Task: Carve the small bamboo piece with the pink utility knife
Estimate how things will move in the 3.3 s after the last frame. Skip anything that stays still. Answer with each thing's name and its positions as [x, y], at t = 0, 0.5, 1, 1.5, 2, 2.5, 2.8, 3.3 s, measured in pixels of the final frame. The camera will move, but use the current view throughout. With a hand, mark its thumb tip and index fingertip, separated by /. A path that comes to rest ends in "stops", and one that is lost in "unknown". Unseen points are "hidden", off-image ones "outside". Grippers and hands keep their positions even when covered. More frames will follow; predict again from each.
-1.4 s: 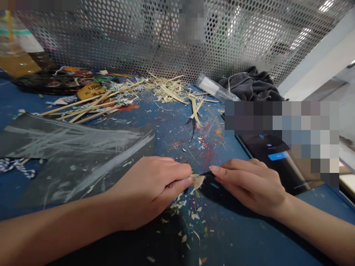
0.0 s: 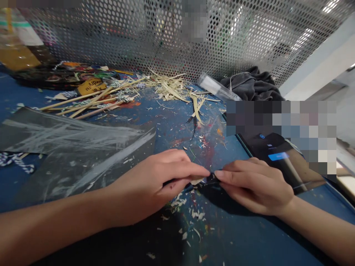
small flat bamboo piece: [196, 181] [195, 181] [197, 182] [197, 176] [197, 182] [192, 183] [189, 182] [194, 179]
utility knife with dark tip: [212, 177] [206, 176] [206, 176] [202, 168] [208, 177] [200, 176] [196, 179] hidden
left hand: [189, 175]/[210, 175] [194, 184]/[197, 177] [192, 181]/[204, 178] [193, 177]/[207, 172] [192, 178]/[194, 181] [184, 175]/[189, 182] [180, 174]/[183, 183] [185, 171]/[197, 176]
right hand: [223, 182]/[214, 179] [218, 179]/[207, 177] [225, 181]/[210, 178] [215, 176]/[204, 167] [221, 178]/[213, 179] [214, 184]/[203, 177] [206, 183]/[201, 179] [331, 167]/[295, 153]

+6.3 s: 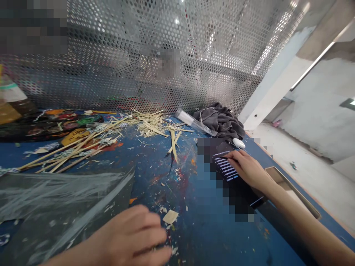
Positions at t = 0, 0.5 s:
right hand: [230, 159]/[226, 160] [259, 164]/[258, 166]

